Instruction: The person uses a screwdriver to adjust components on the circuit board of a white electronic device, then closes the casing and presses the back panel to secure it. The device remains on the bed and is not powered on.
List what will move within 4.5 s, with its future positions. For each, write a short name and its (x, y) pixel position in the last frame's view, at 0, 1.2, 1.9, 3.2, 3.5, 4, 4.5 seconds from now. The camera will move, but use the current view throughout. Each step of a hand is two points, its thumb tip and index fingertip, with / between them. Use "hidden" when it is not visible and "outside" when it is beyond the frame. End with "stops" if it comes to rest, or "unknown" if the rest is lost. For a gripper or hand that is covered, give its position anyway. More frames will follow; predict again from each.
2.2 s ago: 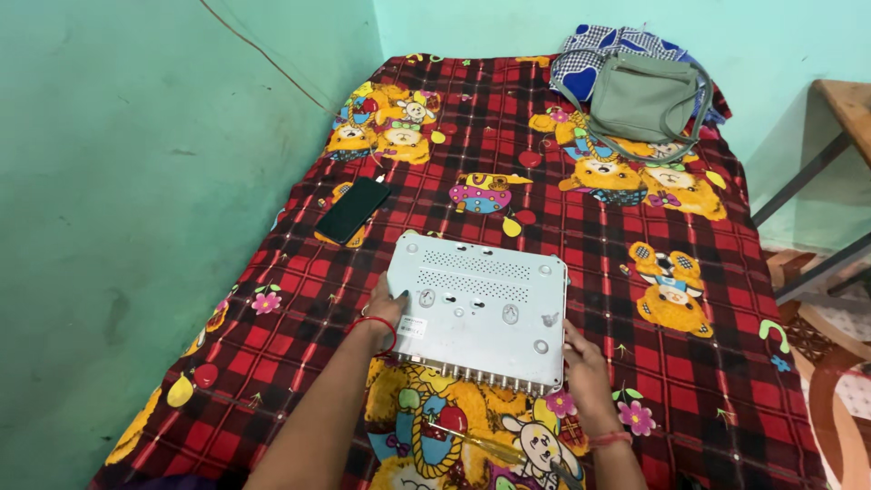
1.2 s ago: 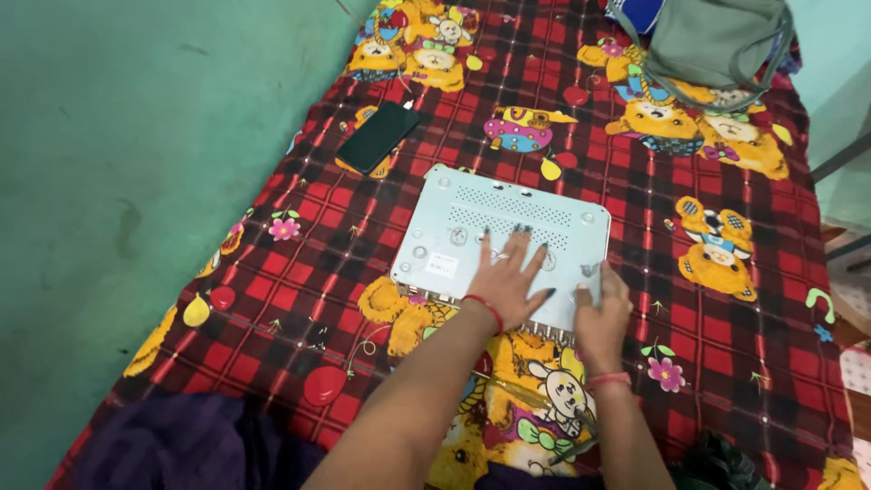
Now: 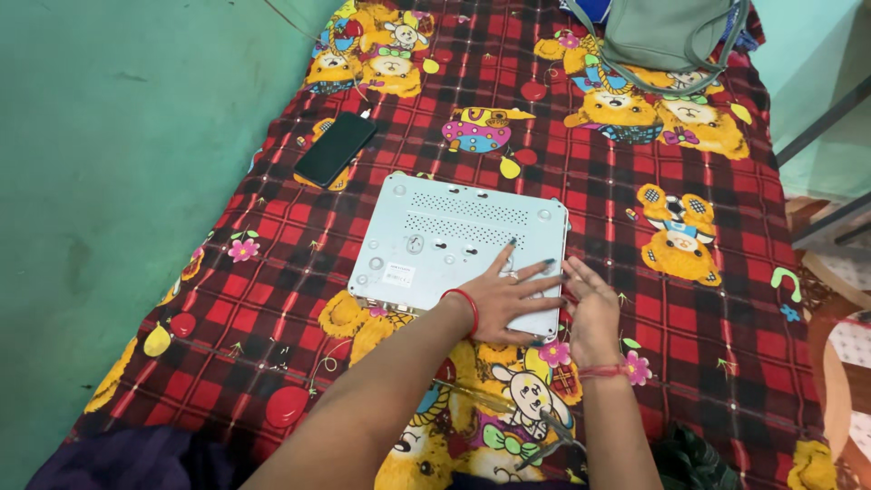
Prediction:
left hand: (534, 342)/(559, 301) (537, 339)/(546, 303) (535, 337)/(541, 293) (493, 318)/(506, 260) (488, 319)/(503, 261) (494, 322)/(500, 254) (497, 326)/(501, 253)
right hand: (575, 278)/(571, 259) (539, 272)/(558, 251) (546, 267)/(558, 246) (484, 290)/(514, 247) (481, 290)/(511, 248) (484, 282)/(507, 240) (499, 272)/(526, 239)

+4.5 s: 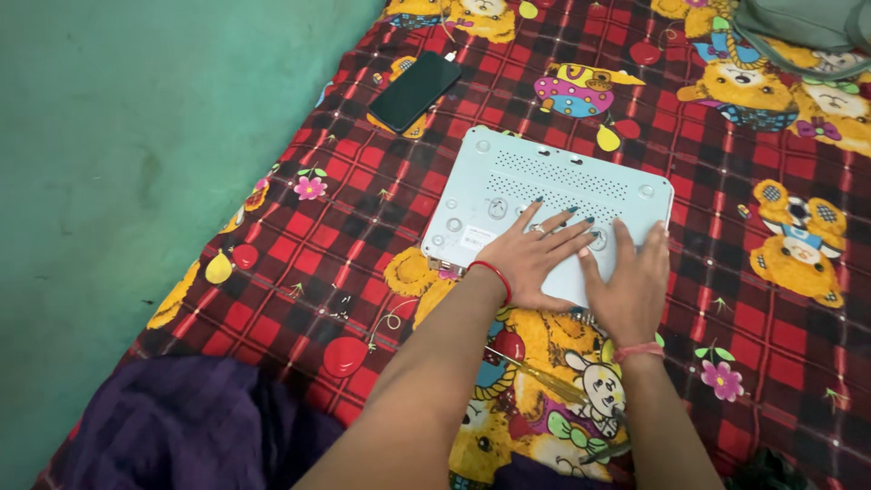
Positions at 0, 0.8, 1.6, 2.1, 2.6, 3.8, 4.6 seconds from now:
left hand: (571, 311)/(591, 232) (572, 310)/(593, 232) (570, 311)/(589, 233) (571, 310)/(588, 233) (571, 310)/(589, 233) (572, 304)/(589, 228) (571, 283)/(585, 215)
right hand: (582, 252)/(621, 221) (602, 258)/(642, 229) (591, 246)/(624, 220) (592, 246)/(623, 220) (592, 246)/(624, 220) (593, 257)/(648, 235) (587, 245)/(630, 221)

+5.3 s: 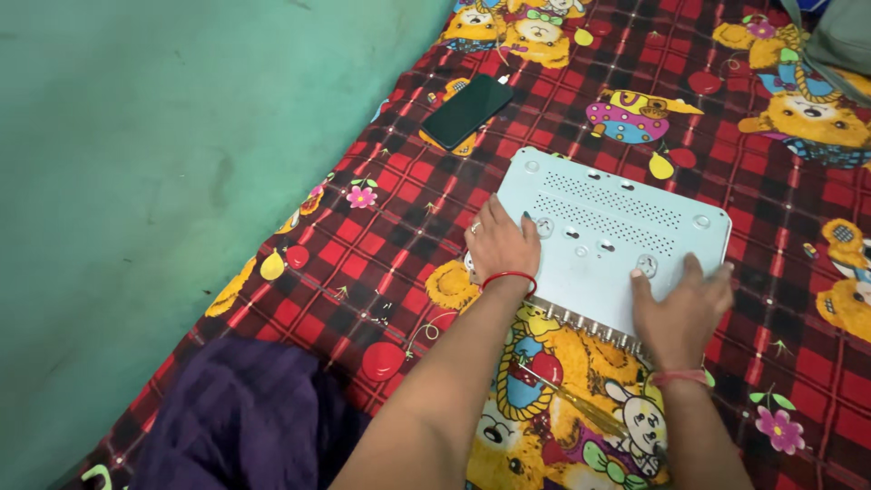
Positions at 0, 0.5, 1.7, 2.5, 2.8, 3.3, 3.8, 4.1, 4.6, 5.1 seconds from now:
left hand: (527, 219)/(489, 195) (542, 222)/(513, 191) (560, 233)/(521, 196) (509, 213)/(478, 188) (501, 211)/(475, 187) (568, 239)/(524, 194) (670, 383)/(715, 325) (669, 380)/(719, 338) (676, 381)/(710, 329) (675, 386)/(709, 321)
right hand: (636, 274)/(693, 254) (618, 272)/(669, 246) (679, 274)/(695, 254) (716, 290)/(710, 272) (732, 300)/(717, 281) (725, 309)/(713, 286) (726, 319)/(713, 289) (716, 350)/(708, 325) (703, 340)/(711, 337) (706, 328)/(709, 327)

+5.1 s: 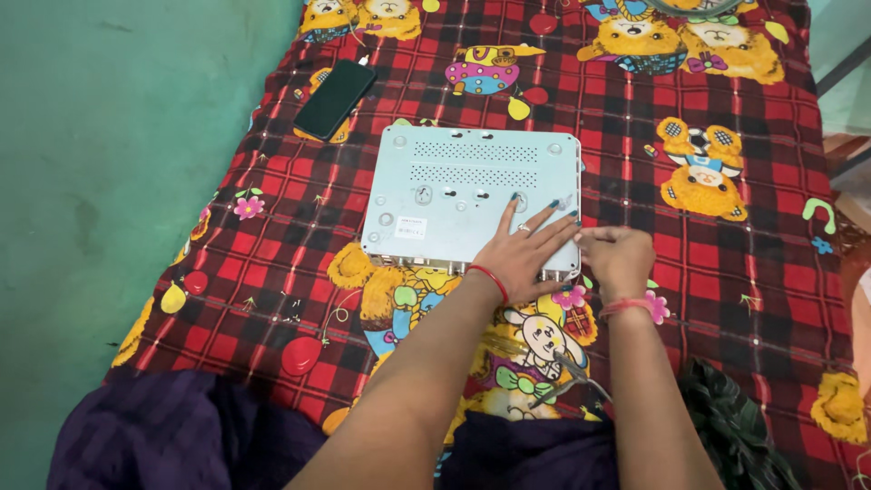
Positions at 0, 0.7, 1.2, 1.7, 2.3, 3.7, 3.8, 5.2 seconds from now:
left hand: (562, 289)/(573, 225) (558, 287)/(580, 228) (546, 284)/(575, 230) (552, 277)/(569, 214) (554, 273)/(571, 214) (556, 251)/(556, 210) (548, 233)/(548, 210) (567, 265)/(562, 268)
right hand: (580, 233)/(584, 232) (573, 280)/(580, 239) (567, 273)/(574, 246) (584, 239)/(576, 224) (595, 237)/(574, 227) (585, 235)/(571, 228) stops

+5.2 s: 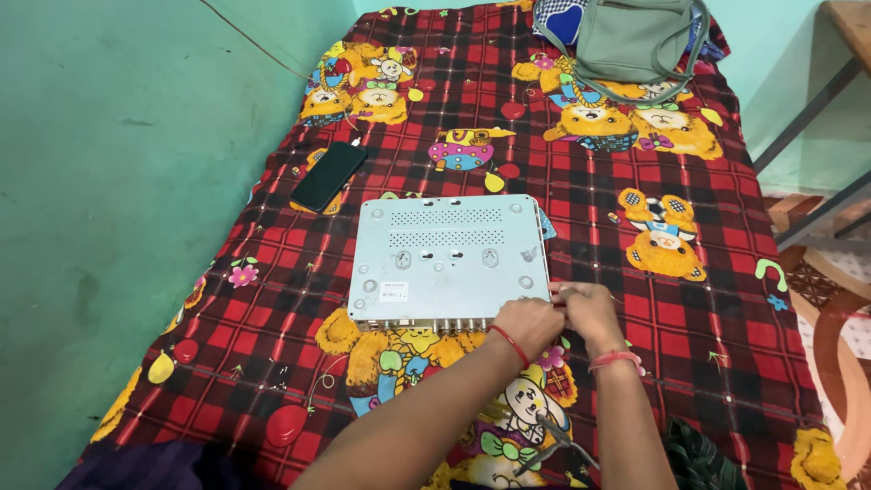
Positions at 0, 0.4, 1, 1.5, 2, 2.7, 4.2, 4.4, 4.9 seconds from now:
right hand: (563, 289)/(549, 288) (567, 290)/(551, 290) (560, 296)/(552, 287) (548, 319)/(545, 299) stops

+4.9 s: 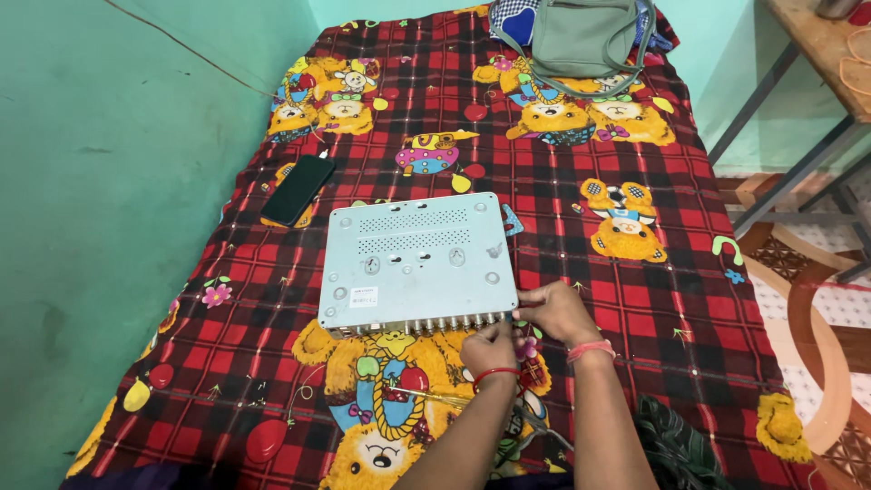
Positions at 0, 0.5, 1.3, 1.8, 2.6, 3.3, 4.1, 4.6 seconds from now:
right hand: (516, 317)/(515, 297) (514, 315)/(510, 297) (513, 317)/(507, 285) (518, 289)/(508, 298) (517, 284)/(515, 300) (521, 288)/(515, 298) (519, 290)/(518, 302) (520, 296)/(512, 304)

